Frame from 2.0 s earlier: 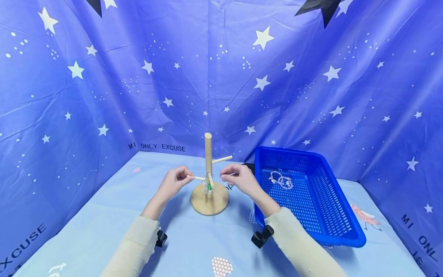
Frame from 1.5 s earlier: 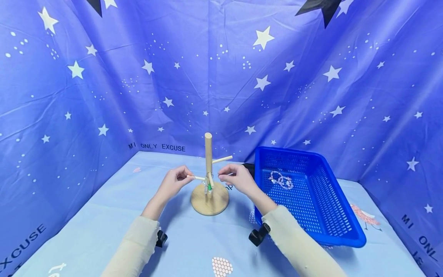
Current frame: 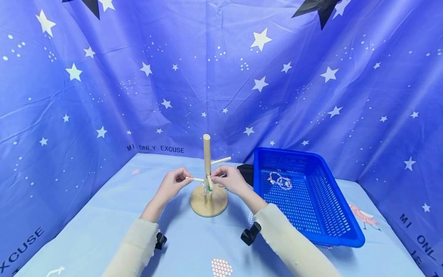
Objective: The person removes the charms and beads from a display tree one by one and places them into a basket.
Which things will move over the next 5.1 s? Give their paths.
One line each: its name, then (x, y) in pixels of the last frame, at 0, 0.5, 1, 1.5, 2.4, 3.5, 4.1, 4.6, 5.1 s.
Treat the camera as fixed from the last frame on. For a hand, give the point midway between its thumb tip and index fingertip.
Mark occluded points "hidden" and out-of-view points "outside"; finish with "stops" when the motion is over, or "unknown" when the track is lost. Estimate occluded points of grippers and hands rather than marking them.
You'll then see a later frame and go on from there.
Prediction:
green and white charm keychain: (208, 189) (210, 193) (213, 197) (213, 199) (218, 200) (238, 188) (255, 178) (262, 175) (277, 177)
right hand: (214, 179) (215, 182) (216, 185) (217, 187) (222, 188) (245, 175) (263, 166) (276, 164) (284, 166)

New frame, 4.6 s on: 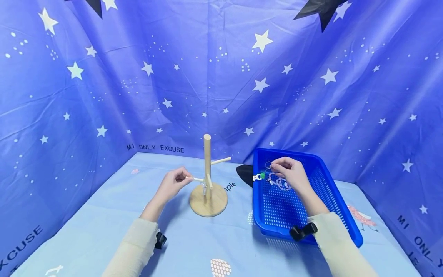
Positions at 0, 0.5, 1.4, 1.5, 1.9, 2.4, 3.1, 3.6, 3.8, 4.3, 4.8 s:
green and white charm keychain: (262, 175) (277, 177) (275, 193) (275, 197) (274, 197) (271, 197) stops
right hand: (276, 164) (284, 166) (282, 182) (282, 185) (283, 186) (284, 184) (276, 176) (267, 175) (264, 176) (256, 180) (245, 185)

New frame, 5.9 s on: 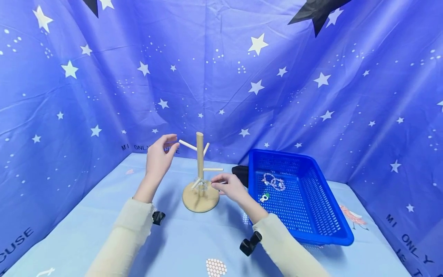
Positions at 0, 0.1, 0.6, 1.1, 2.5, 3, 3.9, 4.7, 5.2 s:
clear bead bracelet: (201, 186) (201, 186) (201, 185) (198, 189) (193, 196) (199, 195) (228, 185) (251, 176) (262, 180)
right hand: (214, 184) (213, 184) (207, 184) (204, 185) (196, 194) (205, 192) (234, 180) (258, 171) (270, 174)

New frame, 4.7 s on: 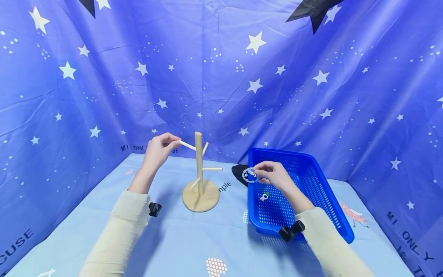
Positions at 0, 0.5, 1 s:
clear bead bracelet: (250, 175) (262, 179) (271, 190)
right hand: (258, 170) (269, 173) (278, 185)

